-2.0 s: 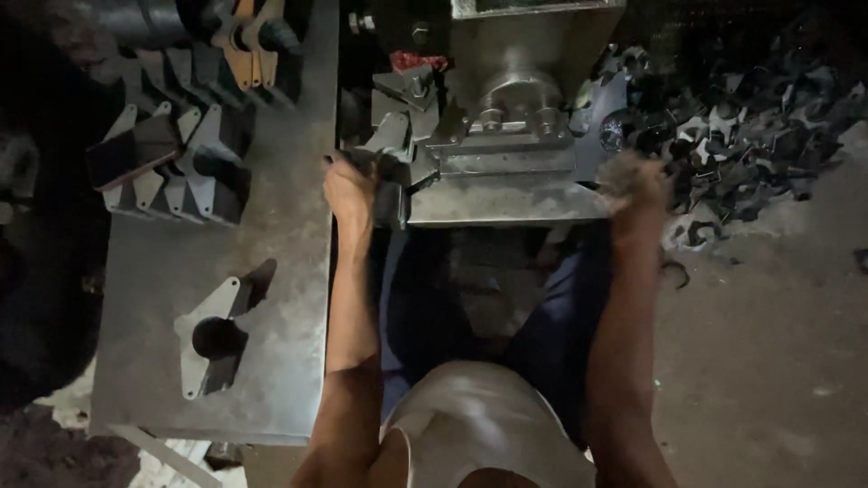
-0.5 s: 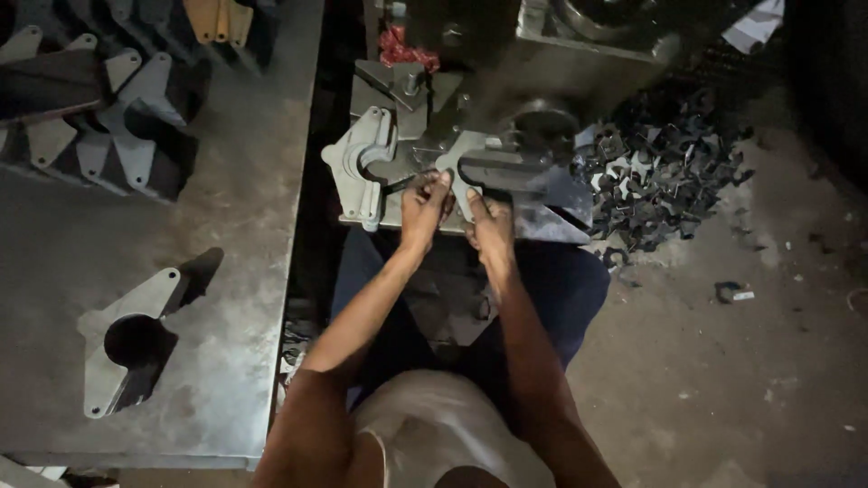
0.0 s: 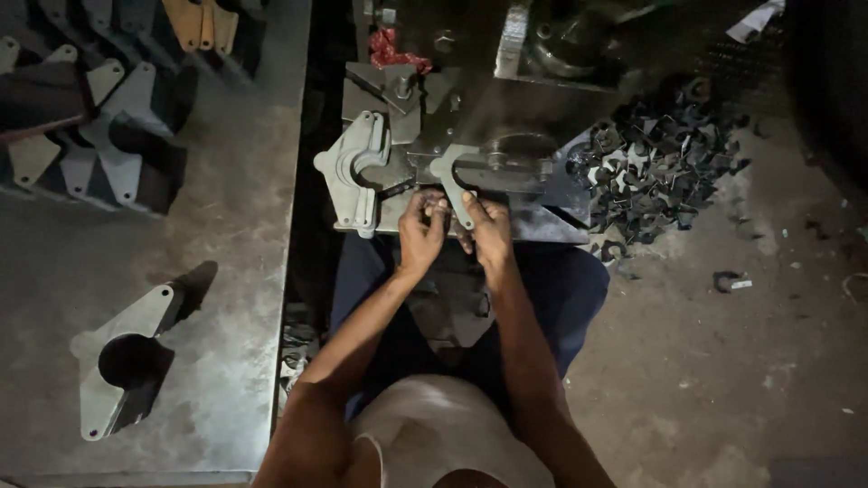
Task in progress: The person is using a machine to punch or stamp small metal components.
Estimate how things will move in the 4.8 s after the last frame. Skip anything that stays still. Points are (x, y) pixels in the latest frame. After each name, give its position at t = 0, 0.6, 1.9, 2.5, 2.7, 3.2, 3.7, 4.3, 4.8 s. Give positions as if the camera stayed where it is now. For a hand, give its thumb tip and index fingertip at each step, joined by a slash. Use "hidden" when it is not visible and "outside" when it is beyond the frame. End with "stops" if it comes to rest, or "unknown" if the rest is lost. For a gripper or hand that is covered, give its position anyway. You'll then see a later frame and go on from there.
grey metal bracket plate: (448, 168) (462, 167) (497, 159) (560, 182) hidden hidden hidden hidden hidden
grey metal bracket plate: (339, 165) (339, 165) (375, 125) (330, 151) (330, 148) (398, 189) (440, 185) (438, 176) (429, 179)
left hand: (441, 201)/(440, 195) (442, 173)/(449, 155) (369, 141)/(348, 126) (311, 137)/(293, 141) (294, 141)/(288, 145) (381, 186)/(372, 187) (433, 184)/(429, 192) (429, 212)/(425, 208) (425, 219)/(419, 203)
right hand: (471, 192)/(462, 213) (507, 180)/(480, 178) (509, 177)/(518, 170) (581, 169)/(581, 165) (638, 180)/(608, 185) (433, 244)/(413, 252) (465, 214)/(458, 223) (460, 200)/(453, 220) (463, 191)/(445, 203)

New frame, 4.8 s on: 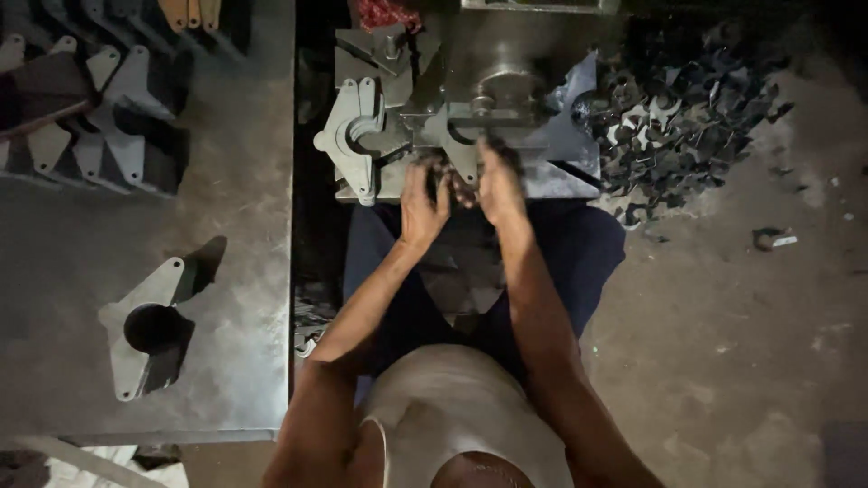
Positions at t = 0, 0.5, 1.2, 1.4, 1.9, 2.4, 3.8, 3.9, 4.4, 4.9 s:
grey metal bracket plate: (446, 136) (456, 138) (498, 120) (504, 122) (497, 114) (600, 126) hidden hidden hidden hidden
grey metal bracket plate: (336, 141) (336, 141) (336, 141) (336, 141) (336, 141) (349, 107) (453, 127) (458, 133) (482, 150) (498, 125)
left hand: (444, 179)/(437, 163) (437, 134)/(437, 123) (481, 161)/(485, 157) (485, 163)/(487, 159) (328, 108)/(302, 107) (340, 104)/(317, 107) (458, 169)/(447, 148) (466, 160)/(459, 134) (464, 147)/(466, 142) (483, 165)/(485, 161)
right hand: (482, 147)/(464, 162) (513, 148)/(492, 136) (515, 152)/(505, 141) (515, 157)/(509, 142) (516, 128)/(552, 98) (612, 116)/(602, 112) (534, 152)/(495, 176) (532, 156)/(502, 171) (515, 177)/(505, 171) (520, 160)/(516, 138)

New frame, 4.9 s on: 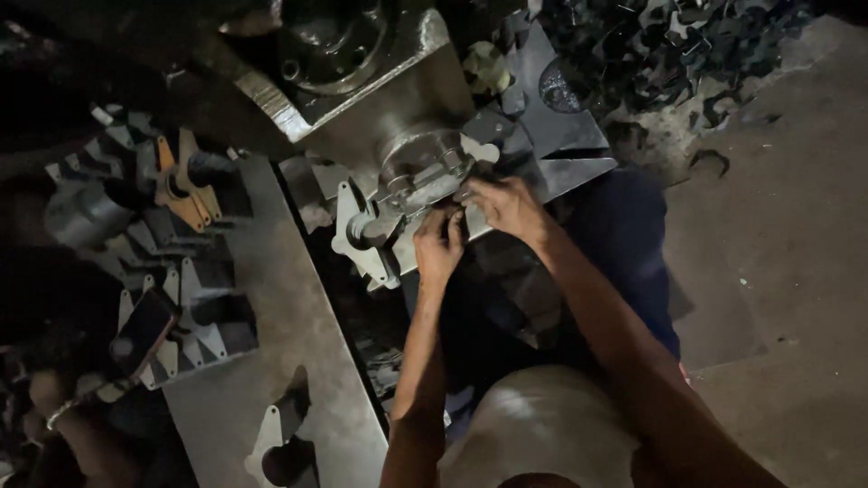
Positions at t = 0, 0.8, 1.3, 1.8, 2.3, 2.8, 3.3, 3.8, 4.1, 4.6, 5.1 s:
grey metal bracket plate: (445, 176) (437, 160) (565, 174) hidden hidden hidden hidden hidden hidden hidden hidden
grey metal bracket plate: (349, 239) (347, 215) (369, 230) (421, 222) (420, 217) (411, 208) (439, 227) (432, 201) (434, 199) (443, 191) (450, 183)
left hand: (456, 213)/(455, 208) (343, 221)/(330, 244) (369, 233)/(355, 232) (427, 230)/(429, 247) (436, 241)/(437, 247) (434, 240)/(415, 234) (423, 217)/(422, 213) (445, 232)/(445, 225) (449, 232)/(448, 225) (451, 229)/(451, 223) (417, 239)/(414, 236)
right hand: (482, 190)/(465, 177) (479, 158)/(471, 139) (579, 147)/(548, 159) (452, 224)/(453, 237) (450, 214)/(454, 229) (473, 186)/(457, 209) (487, 203)/(464, 204) (471, 220)/(462, 222) (471, 211)/(453, 203) (472, 208)/(460, 202) (476, 201)/(471, 176)

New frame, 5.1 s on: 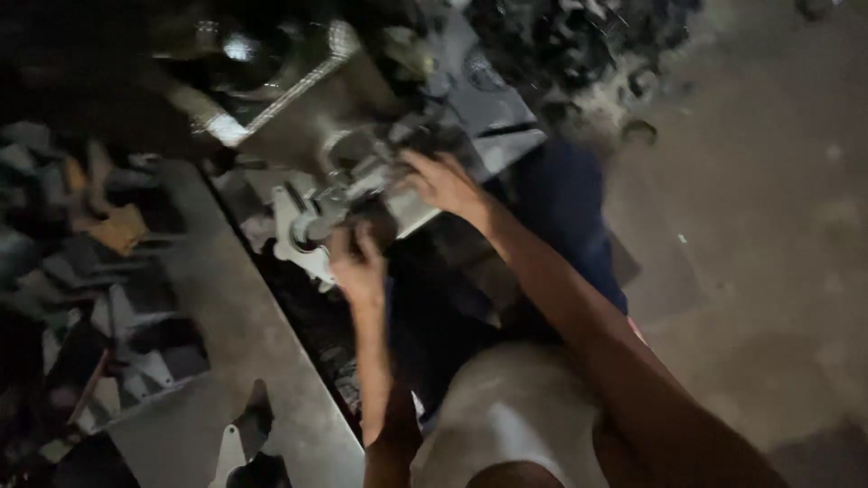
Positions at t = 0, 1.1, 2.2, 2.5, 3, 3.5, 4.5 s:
grey metal bracket plate: (292, 241) (291, 247) (370, 190) (375, 192) (367, 195) (385, 199) (379, 169)
left hand: (358, 228)/(355, 225) (291, 267)/(288, 278) (366, 205)/(375, 221) (370, 223)/(369, 222) (369, 228)/(360, 227) (359, 213)/(358, 209) (386, 214)/(385, 210)
right hand: (410, 179)/(399, 155) (418, 195)/(413, 200) (393, 201)/(403, 216) (395, 200)/(411, 219) (385, 187)/(392, 208) (408, 176)/(394, 184) (393, 196)/(385, 193)

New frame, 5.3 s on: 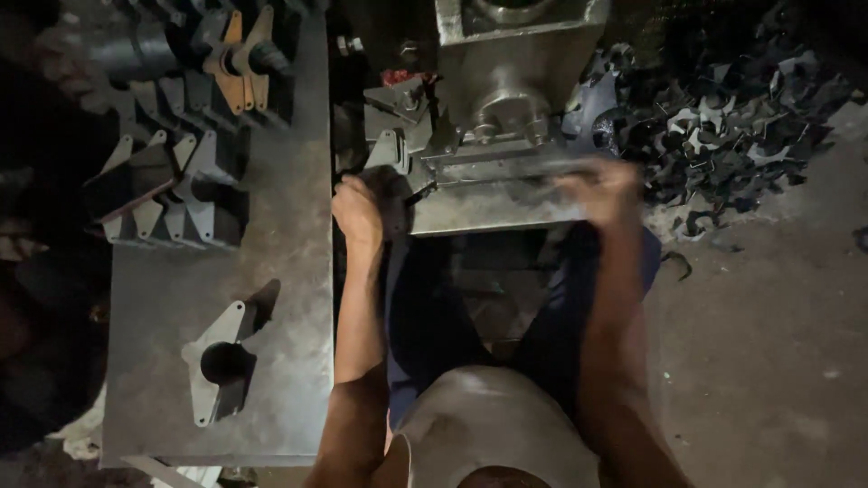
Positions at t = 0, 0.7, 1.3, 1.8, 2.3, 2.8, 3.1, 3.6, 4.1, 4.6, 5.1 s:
grey metal bracket plate: (380, 174) (465, 179) (467, 174) (462, 165) (478, 190) (496, 157) (499, 149) (496, 150) (497, 165) hidden hidden
grey metal bracket plate: hidden (378, 178) (378, 178) (378, 178) (378, 178) (378, 178) (378, 178) (378, 178) (378, 166) (372, 184) (448, 187)
left hand: (367, 180)/(363, 191) (459, 187)/(458, 203) (460, 198)/(460, 202) (470, 201)/(453, 183) (464, 174)/(465, 176) (484, 186)/(488, 180) (486, 184)/(490, 179) (484, 184)/(487, 178) (364, 177)/(351, 168) (355, 177)/(350, 179) (443, 186)/(443, 195)
right hand: (564, 174)/(562, 167) (484, 200)/(480, 210) (487, 190)/(483, 204) (523, 175)/(489, 199) (529, 189)/(512, 185) (521, 186)/(518, 162) (525, 184)/(522, 162) (524, 181)/(520, 158) (523, 169)/(532, 155) (617, 176)/(592, 173) (463, 211)/(459, 219)

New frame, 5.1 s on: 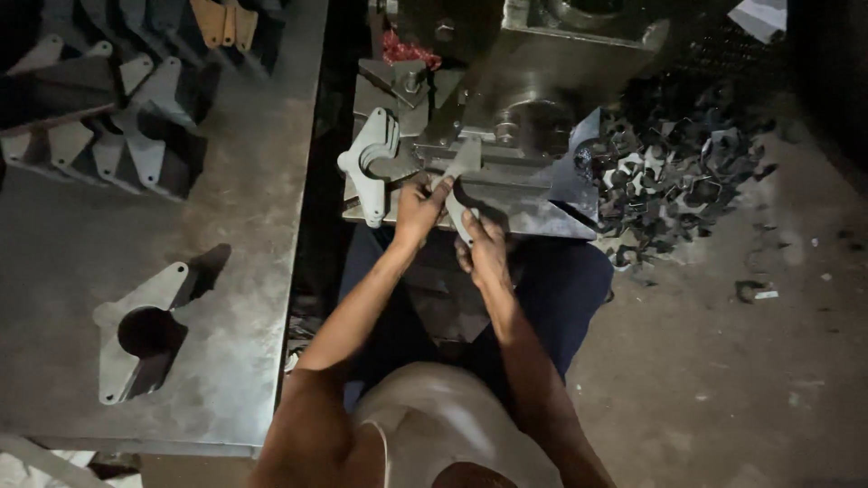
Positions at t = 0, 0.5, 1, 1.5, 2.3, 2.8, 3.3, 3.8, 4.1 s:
grey metal bracket plate: (454, 183) (462, 172) (465, 167) (471, 203) (501, 161) (511, 158) (600, 198) hidden hidden
grey metal bracket plate: (357, 164) (357, 164) (357, 164) (357, 164) (357, 164) (357, 164) (352, 145) (436, 189) (444, 174)
left hand: (450, 181)/(445, 190) (449, 190)/(446, 192) (459, 208)/(451, 188) (456, 184)/(461, 181) (480, 197)/(485, 192) (433, 182)/(430, 164) (333, 148)/(321, 159) (431, 188)/(421, 188) (435, 187)/(430, 193)
right hand: (466, 211)/(457, 218) (478, 195)/(470, 209) (526, 185)/(486, 195) (516, 214)/(502, 206) (510, 190)/(507, 174) (531, 176)/(562, 147) (588, 195)/(575, 182) (458, 220)/(442, 225) (460, 202)/(452, 214)

